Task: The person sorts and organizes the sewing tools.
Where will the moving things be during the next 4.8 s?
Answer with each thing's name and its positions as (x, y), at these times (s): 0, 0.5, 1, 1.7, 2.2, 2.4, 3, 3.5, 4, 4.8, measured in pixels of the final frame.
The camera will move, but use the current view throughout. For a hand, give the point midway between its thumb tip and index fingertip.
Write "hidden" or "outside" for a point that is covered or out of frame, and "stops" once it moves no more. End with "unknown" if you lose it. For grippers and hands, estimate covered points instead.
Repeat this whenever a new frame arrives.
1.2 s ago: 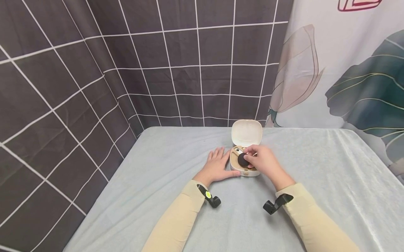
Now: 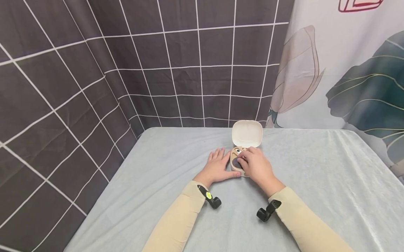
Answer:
white sewing kit case with hinged lid: (247, 143) (247, 143) (247, 143) (245, 150) (245, 152) (246, 153) stops
right hand: (243, 158) (272, 135) (273, 134) (271, 132) (269, 130) (269, 133) (265, 140) (262, 141) (261, 144) (259, 153)

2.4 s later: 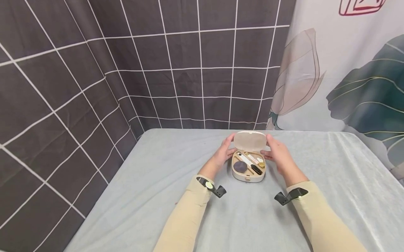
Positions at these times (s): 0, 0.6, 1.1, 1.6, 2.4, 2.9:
left hand: (236, 135) (241, 139) (240, 140) (240, 143) (242, 155) (245, 157)
right hand: (269, 135) (266, 142) (263, 143) (262, 146) (259, 155) (259, 155)

